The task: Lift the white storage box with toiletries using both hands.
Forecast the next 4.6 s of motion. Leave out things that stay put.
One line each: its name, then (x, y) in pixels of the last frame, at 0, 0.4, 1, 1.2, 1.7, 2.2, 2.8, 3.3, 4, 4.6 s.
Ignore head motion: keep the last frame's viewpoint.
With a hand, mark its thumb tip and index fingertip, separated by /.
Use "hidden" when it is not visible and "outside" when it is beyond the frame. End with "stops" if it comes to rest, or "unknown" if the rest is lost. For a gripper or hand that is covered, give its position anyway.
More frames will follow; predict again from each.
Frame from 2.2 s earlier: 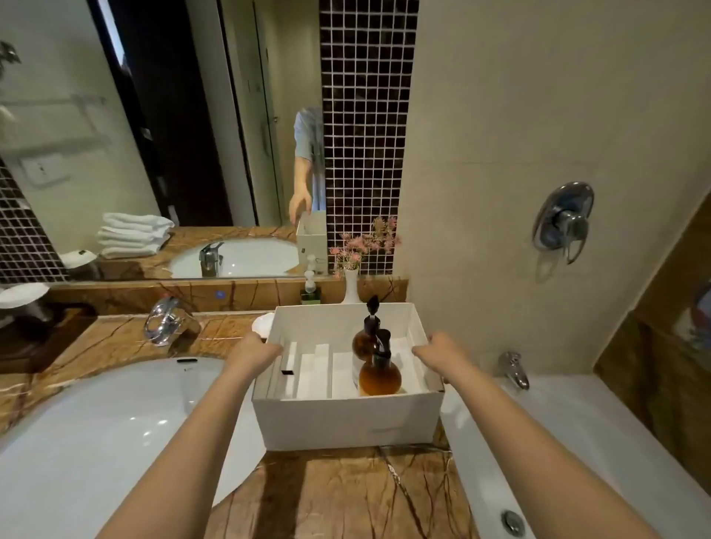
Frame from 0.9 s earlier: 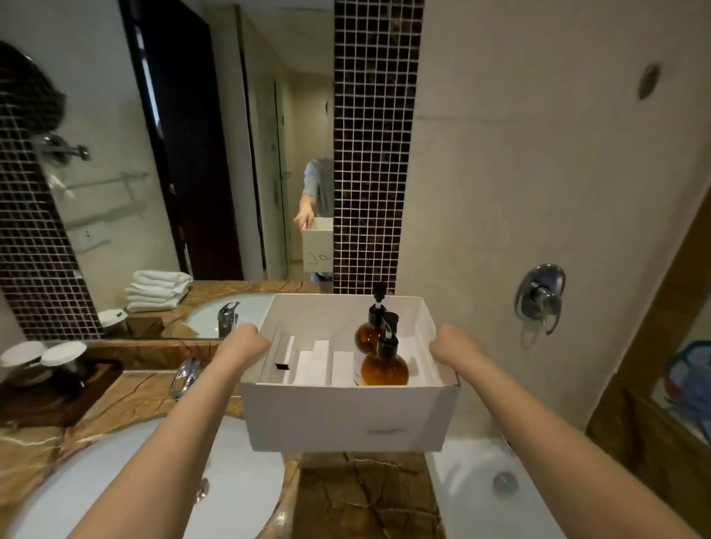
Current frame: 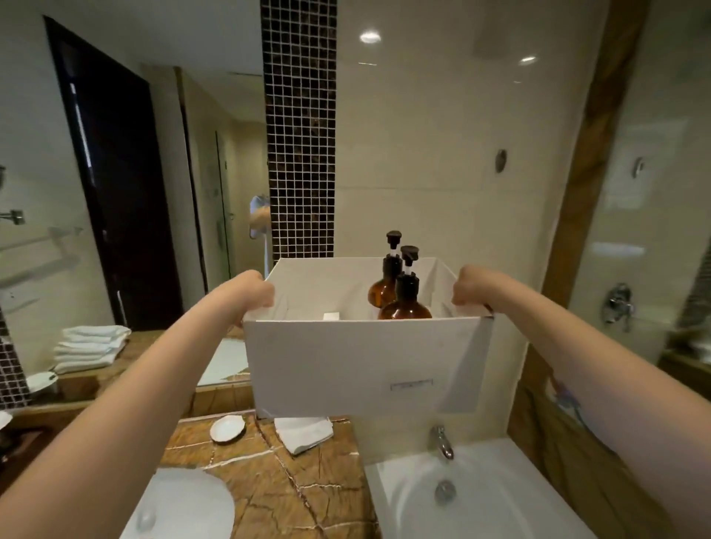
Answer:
white storage box: (367, 339) (455, 339) outside hidden hidden hidden hidden hidden hidden hidden
amber pump bottle with white label: (384, 291) (484, 290) outside hidden hidden hidden hidden hidden hidden hidden
amber pump bottle with yellow label: (405, 308) (507, 312) outside hidden hidden hidden hidden hidden hidden hidden
left hand: (266, 303)/(265, 296) (359, 280)/(362, 278) (643, 361)/(638, 361) outside unknown
right hand: (458, 296)/(458, 294) (582, 312)/(591, 309) unknown

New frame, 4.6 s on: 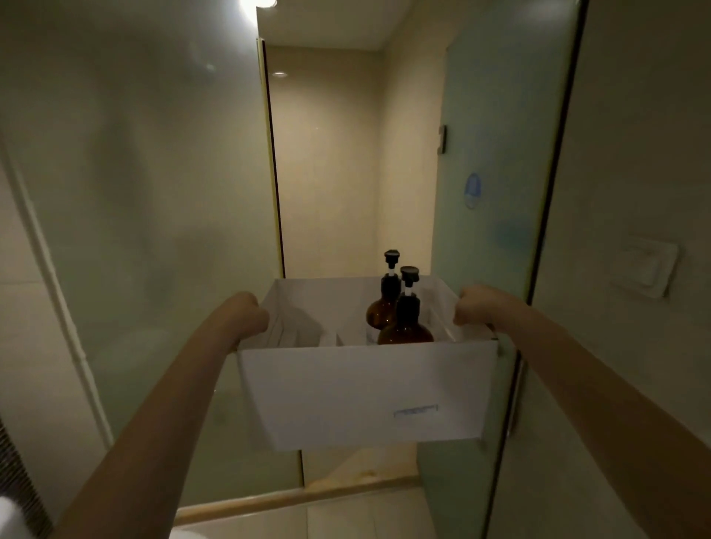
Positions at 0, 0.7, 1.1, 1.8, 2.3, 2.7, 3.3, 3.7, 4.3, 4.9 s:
white storage box: (368, 365) (362, 277) (360, 257) (357, 237) (343, 231) (326, 225) (294, 219) (273, 218) (252, 224) (243, 232)
amber pump bottle with white label: (382, 315) (372, 250) (369, 235) (363, 223) (348, 218) (330, 214) (294, 209) (267, 208) (242, 214) (231, 223)
amber pump bottle with yellow label: (405, 331) (384, 260) (380, 244) (371, 229) (355, 223) (336, 218) (302, 211) (280, 208) (257, 213) (247, 222)
left hand: (258, 325)/(258, 324) (299, 255)/(302, 255) (313, 238)/(314, 237) (320, 224)/(322, 223) (310, 221)/(312, 220) (295, 217)/(297, 216) (265, 212)/(265, 211) (252, 213)/(253, 213) (237, 218)/(241, 216) (229, 228)/(229, 229)
right hand: (457, 318)/(455, 312) (414, 256)/(418, 258) (404, 241)/(408, 242) (388, 226)/(391, 226) (370, 220)/(372, 221) (351, 215)/(351, 216) (313, 209)/(312, 210) (282, 206)/(279, 207) (253, 213)/(248, 214) (240, 219)/(238, 221)

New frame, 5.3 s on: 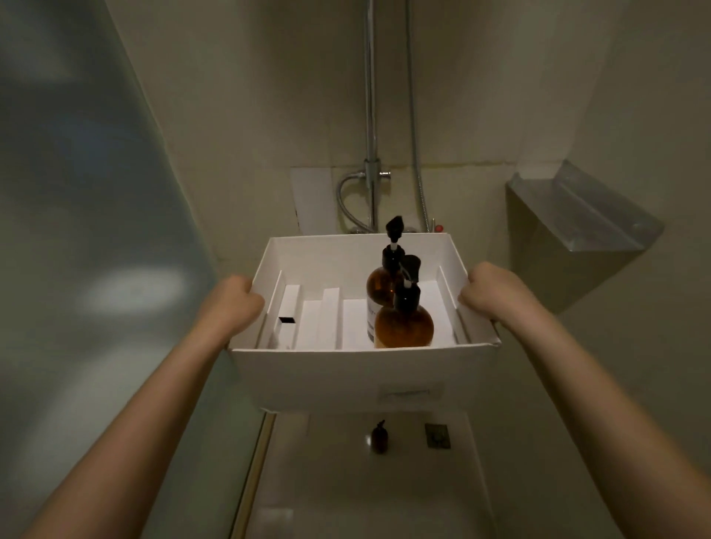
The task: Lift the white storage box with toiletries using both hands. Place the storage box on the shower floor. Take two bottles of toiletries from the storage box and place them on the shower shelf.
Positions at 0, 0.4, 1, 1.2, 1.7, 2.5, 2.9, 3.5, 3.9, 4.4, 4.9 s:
white storage box: (362, 327) (370, 376) (377, 439) (375, 455) (372, 487) (371, 509) stops
amber pump bottle with white label: (383, 288) (388, 353) (392, 424) (389, 443) (384, 476) (383, 498) (381, 498) (372, 497) (371, 497) (352, 476) (350, 456)
amber pump bottle with yellow label: (403, 325) (399, 389) (398, 456) (394, 473) (387, 504) (385, 525) (384, 523) (383, 524) (384, 525) (386, 485) (385, 462)
left hand: (252, 300)/(254, 305) (288, 357)/(292, 360) (322, 432)/(321, 435) (324, 450)/(325, 456) (327, 484)/(328, 486) (330, 507)/(332, 504) (375, 507)/(376, 479) (372, 508)/(377, 485) (373, 511)/(373, 485) (356, 486)/(350, 462) (357, 468)/(350, 443)
right hand: (465, 289)/(468, 293) (450, 361)/(448, 366) (432, 435)/(432, 433) (426, 450)/(428, 449) (413, 484)/(415, 487) (409, 508)/(412, 507) (393, 531)/(390, 510) (378, 535)/(384, 514) outside/(381, 514) (381, 498)/(386, 473) (381, 473)/(383, 445)

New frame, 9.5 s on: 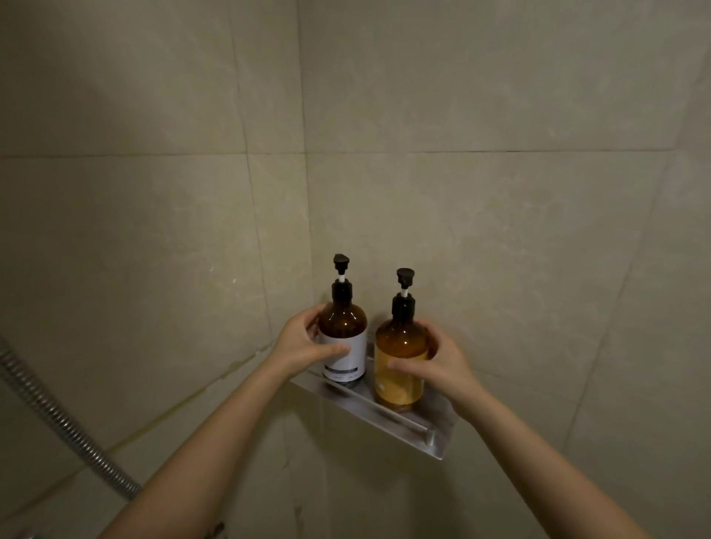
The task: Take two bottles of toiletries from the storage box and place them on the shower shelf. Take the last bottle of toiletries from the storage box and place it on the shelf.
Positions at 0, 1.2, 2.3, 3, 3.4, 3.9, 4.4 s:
amber pump bottle with white label: (343, 333) (316, 320) (322, 321) stops
amber pump bottle with yellow label: (400, 356) (358, 334) (368, 336) stops
left hand: (345, 351)/(333, 310) (325, 323)/(317, 292) (294, 318)/(230, 256) outside outside outside outside
right hand: (383, 366)/(404, 325) (348, 347)/(370, 313) (325, 329)/(332, 249) outside outside outside outside

